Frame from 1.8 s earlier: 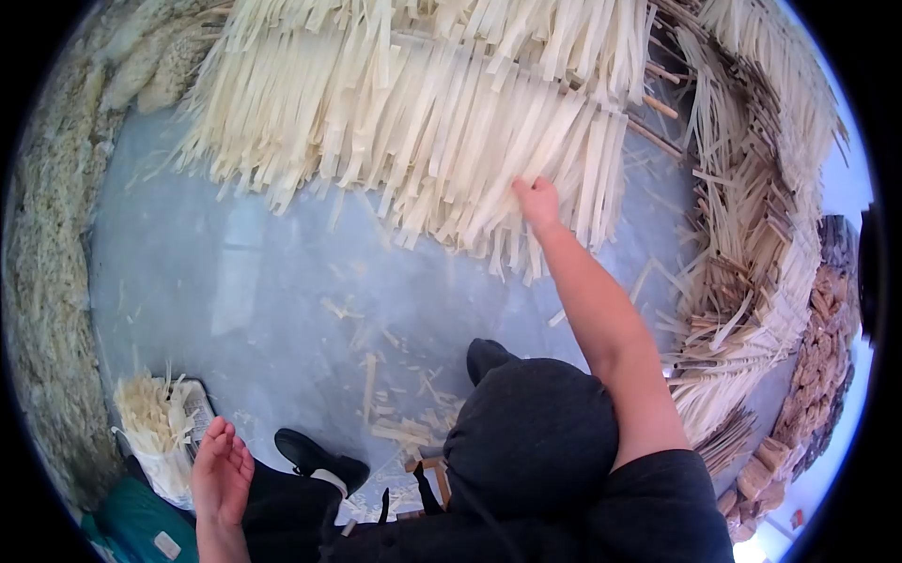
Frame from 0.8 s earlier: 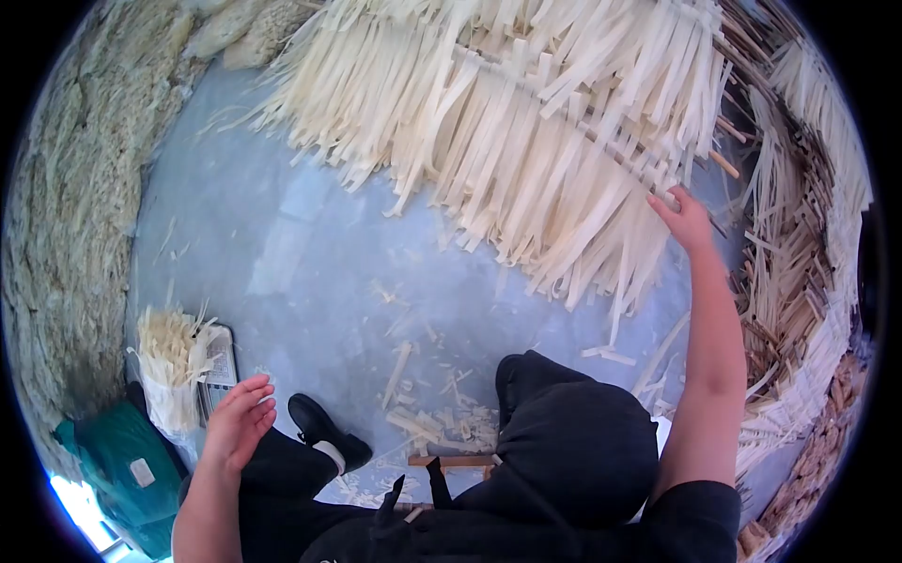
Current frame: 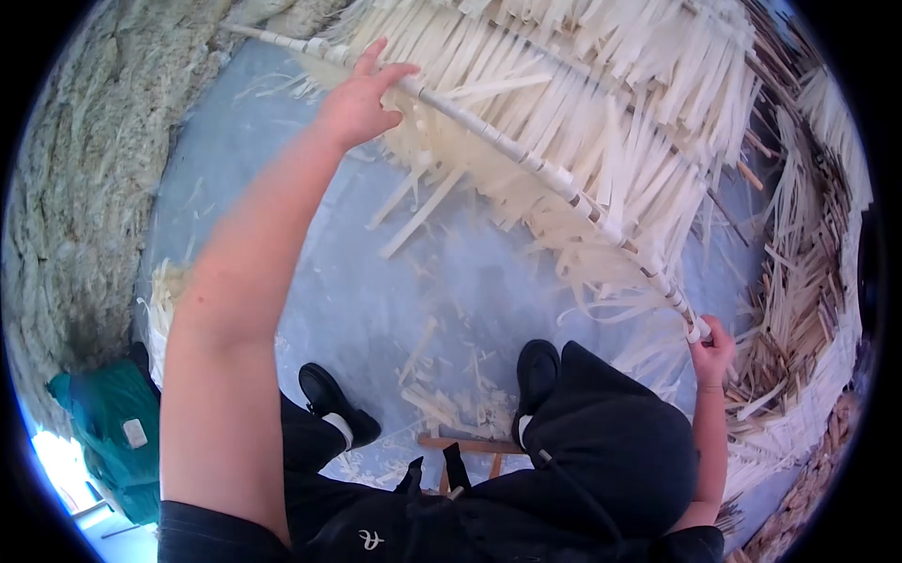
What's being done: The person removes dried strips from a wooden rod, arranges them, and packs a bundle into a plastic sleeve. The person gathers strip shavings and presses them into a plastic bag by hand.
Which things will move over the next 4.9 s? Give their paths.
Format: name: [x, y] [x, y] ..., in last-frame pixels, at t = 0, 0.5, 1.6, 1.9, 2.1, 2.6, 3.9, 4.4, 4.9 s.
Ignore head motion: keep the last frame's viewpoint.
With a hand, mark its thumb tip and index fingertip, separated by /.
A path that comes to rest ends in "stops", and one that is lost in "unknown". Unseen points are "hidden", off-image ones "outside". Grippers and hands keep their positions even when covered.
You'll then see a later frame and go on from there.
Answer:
wooden rod: [493, 137] [504, 172] [445, 227] [426, 230] [450, 231] [464, 226] [524, 319] [550, 322] [560, 335]
pile of pale dried strips: [486, 169] [511, 204] [450, 242] [410, 274] [406, 261] [408, 242] [407, 286] [404, 297] [416, 292]
left hand: [395, 102]/[403, 55] [390, 137]/[368, 108] [344, 218]/[337, 199] [310, 210]/[309, 185] [387, 195]/[396, 156] [545, 311]/[559, 277] [497, 302]/[502, 303] [470, 290]/[478, 287] [482, 304]/[484, 295]
right hand: [690, 327]/[699, 322] [691, 321]/[713, 298] [620, 302]/[641, 272] [555, 300]/[553, 285] [542, 281]/[549, 265] [557, 296]/[564, 298] [579, 346]/[582, 331] [627, 355]/[634, 349] [588, 348]/[590, 336]

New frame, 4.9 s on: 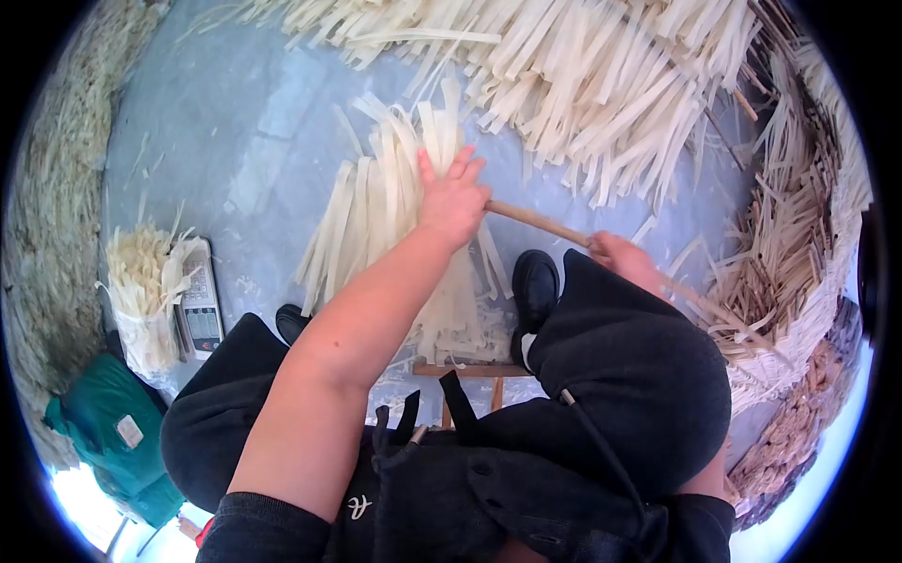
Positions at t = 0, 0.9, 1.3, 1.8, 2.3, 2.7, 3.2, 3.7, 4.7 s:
wooden rod: [585, 241] [677, 313] hidden [673, 531] hidden hidden hidden hidden hidden
left hand: [477, 213]/[479, 202] [518, 290]/[532, 260] outside outside [405, 449]/[424, 417] [434, 341]/[430, 317] [439, 330]/[446, 320] [421, 312]/[426, 300] [398, 283]/[419, 285]
right hand: [599, 258]/[600, 246] [741, 349]/[746, 343] unknown

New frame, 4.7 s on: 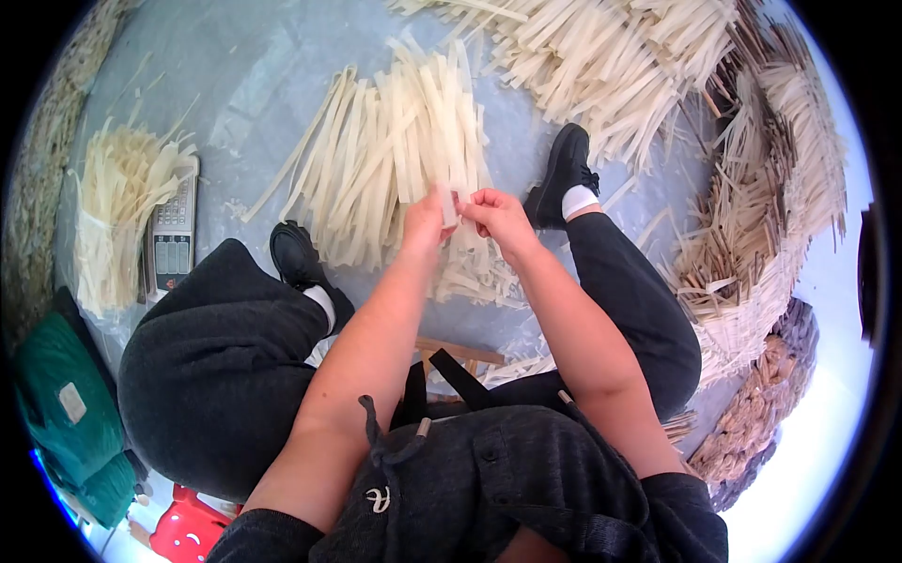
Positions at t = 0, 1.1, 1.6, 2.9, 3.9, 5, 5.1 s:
pile of pale dried strips: [395, 158] [395, 158] [395, 158] [395, 158] [395, 158] [382, 144] [385, 157]
left hand: [437, 183]/[452, 192] [454, 182]/[447, 179] [498, 195]/[501, 206] [525, 243]/[518, 243] [241, 338]/[244, 324] [347, 138]/[338, 128] [347, 166]/[338, 151]
right hand: [462, 207]/[467, 208] [475, 211]/[472, 216] [510, 193]/[502, 191] [534, 241]/[531, 237] [483, 207]/[490, 181] [373, 114]/[400, 114] [380, 125]/[401, 122]

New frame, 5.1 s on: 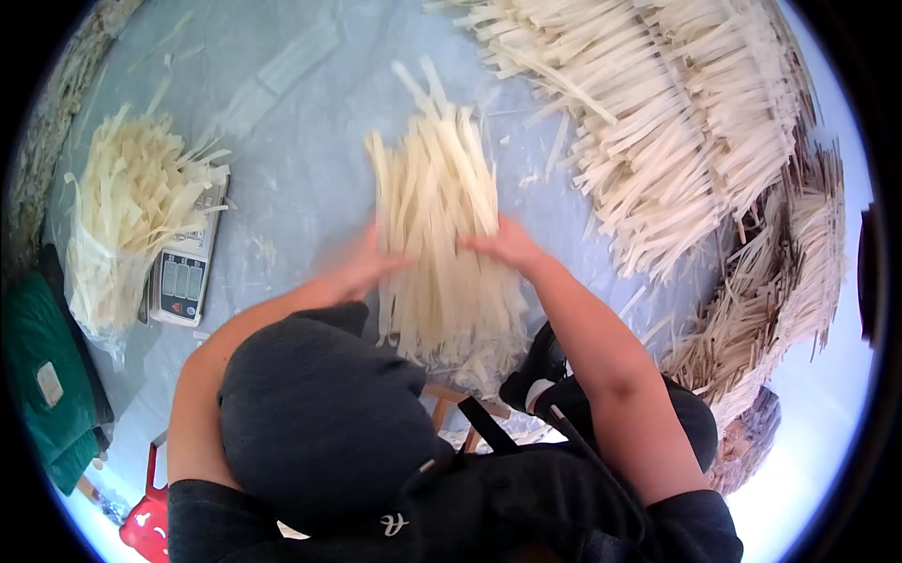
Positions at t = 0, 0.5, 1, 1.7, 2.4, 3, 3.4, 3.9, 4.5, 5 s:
pile of pale dried strips: [440, 232] [441, 255] [445, 264] [456, 285] [436, 239] [449, 206] [463, 217] stops
handful bundle of pale strips: hidden hidden hidden hidden hidden [377, 267] [380, 297] [356, 290] [341, 298] [305, 322]
left hand: [412, 256]/[398, 224] [394, 273]/[382, 246] [389, 281]/[380, 251] [389, 283]/[384, 259] [397, 264]/[394, 242] [386, 266]/[391, 245] [373, 269]/[379, 262] [354, 267]/[361, 269] [333, 270]/[344, 261] [280, 304]/[283, 276]
right hand: [464, 230]/[474, 213] [417, 106]/[444, 68] [441, 117]/[442, 116] [531, 188]/[549, 179] [386, 163]/[392, 118] [430, 244]/[426, 222] [388, 273]/[382, 256] [376, 234]/[369, 205] [353, 281]/[345, 267] [438, 281]/[439, 272]

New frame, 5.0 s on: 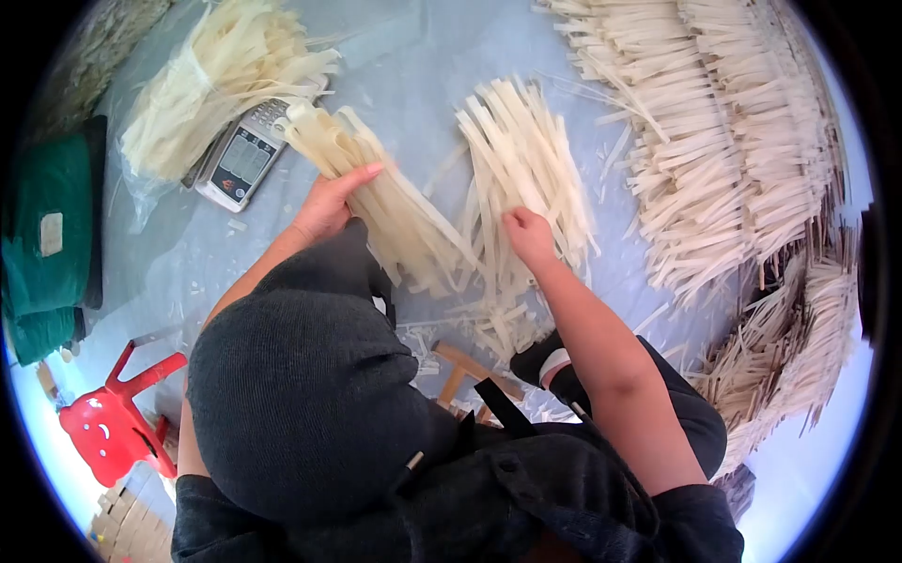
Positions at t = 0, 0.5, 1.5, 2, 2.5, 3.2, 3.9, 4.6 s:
handful bundle of pale strips: [383, 197] [331, 118] [265, 23] [236, 46] [232, 37] [241, 63] [228, 44] [214, 66]
clear plastic bag of strips: [214, 87] [214, 87] [210, 94] [202, 99] [198, 99] [197, 103] [200, 104] [194, 108]
left hand: [373, 164]/[377, 152] [349, 92]/[367, 74] [211, 70]/[196, 78] [174, 96]/[175, 91] [193, 103]/[183, 102] [187, 94]/[186, 99] [188, 89]/[168, 91] [205, 86]/[202, 76]
right hand: [502, 219]/[503, 214] [355, 201]/[388, 115] [330, 60]/[323, 21] [320, 27]/[300, 19] [315, 25]/[295, 11] [302, 35]/[286, 32] [287, 7]/[253, 12] [270, 32]/[254, 31]

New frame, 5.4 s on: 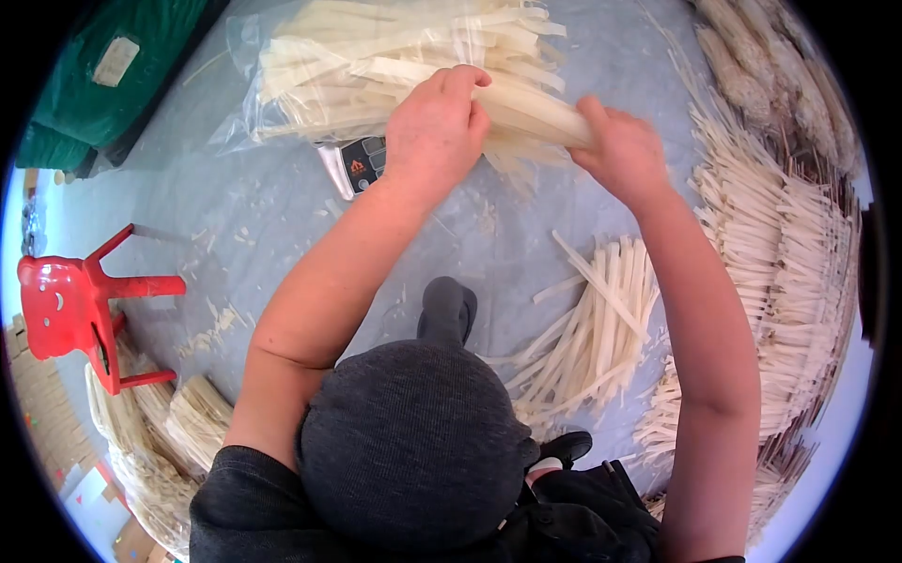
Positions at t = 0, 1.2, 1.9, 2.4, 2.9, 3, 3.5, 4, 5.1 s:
handful bundle of pale strips: [500, 106] [470, 92] hidden hidden hidden hidden hidden hidden hidden
clear plastic bag of strips: [383, 73] [409, 83] [426, 85] [408, 75] [545, 119] [645, 217] [622, 485] [536, 485] [541, 488]
left hand: [471, 106]/[479, 82] [460, 111]/[456, 82] [436, 105]/[432, 96] [488, 90]/[469, 54] outside outside [595, 468]/[619, 428] [490, 454]/[490, 438] [566, 420]/[553, 408]
right hand: [583, 149]/[590, 116] [576, 97]/[601, 84] [626, 143]/[623, 135] [547, 121]/[540, 115] [745, 272]/[754, 249] [734, 331]/[737, 314] [691, 484]/[700, 454] [642, 455]/[625, 434] [637, 462]/[635, 449]

